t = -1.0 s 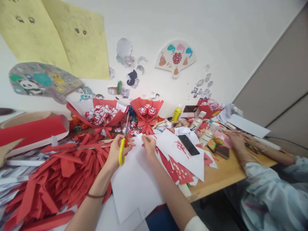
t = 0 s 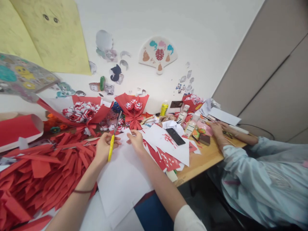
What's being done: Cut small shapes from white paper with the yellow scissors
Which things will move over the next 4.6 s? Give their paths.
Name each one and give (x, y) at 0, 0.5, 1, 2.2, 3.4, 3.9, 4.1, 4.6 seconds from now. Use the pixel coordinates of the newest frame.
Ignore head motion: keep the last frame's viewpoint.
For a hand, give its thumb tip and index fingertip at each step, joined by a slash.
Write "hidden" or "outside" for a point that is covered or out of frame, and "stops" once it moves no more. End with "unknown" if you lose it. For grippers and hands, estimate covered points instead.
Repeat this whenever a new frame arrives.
scissors with yellow and red handles: (115, 132) (114, 133) (110, 131) (110, 133) hidden hidden hidden (106, 134)
small white paper piece: (128, 132) (126, 131) (123, 132) (119, 137) hidden hidden hidden (113, 137)
right hand: (127, 132)/(128, 131) (124, 134)/(126, 132) (124, 134)/(124, 135) (119, 139)/(120, 140) unknown

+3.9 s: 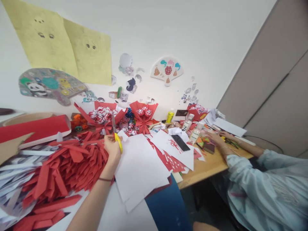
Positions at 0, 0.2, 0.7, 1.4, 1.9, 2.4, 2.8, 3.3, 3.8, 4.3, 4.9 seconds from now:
scissors with yellow and red handles: hidden hidden (123, 134) (132, 136) (134, 139) (136, 140) (135, 141) (135, 140) (135, 141) (135, 141) (135, 138)
small white paper piece: hidden hidden (129, 137) (145, 132) (149, 128) (146, 129) (146, 129) (146, 130) (146, 129) (147, 131) (149, 131)

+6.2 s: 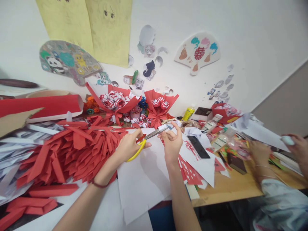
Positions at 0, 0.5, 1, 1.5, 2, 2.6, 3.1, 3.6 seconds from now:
right hand: (163, 130)/(172, 122) (163, 130)/(172, 123) (162, 129)/(163, 130) (162, 131)/(164, 128) (162, 131)/(166, 127) (162, 130)/(165, 126) (196, 152)/(193, 149) (193, 152)/(187, 149)

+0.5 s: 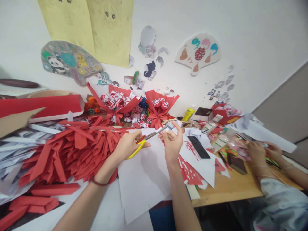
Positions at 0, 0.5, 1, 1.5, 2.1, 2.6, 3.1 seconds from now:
right hand: (164, 130)/(172, 123) (163, 129)/(164, 130) (162, 131)/(165, 128) (162, 131)/(166, 127) (162, 130)/(165, 126) (197, 152)/(194, 149) (193, 152)/(187, 149)

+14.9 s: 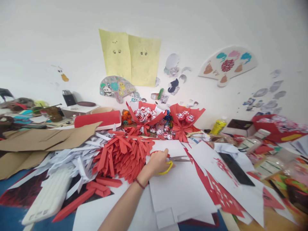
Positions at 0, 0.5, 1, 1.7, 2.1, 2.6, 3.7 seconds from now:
scissors with yellow and red handles: (171, 159) (171, 159) (170, 153) (167, 146) (170, 147) (174, 150) (174, 151)
left hand: (174, 166)/(167, 156) (174, 166)/(167, 157) (172, 158)/(166, 153) (168, 149)/(161, 148) (172, 151)/(166, 147) (178, 155)/(169, 152) (178, 155)/(169, 154)

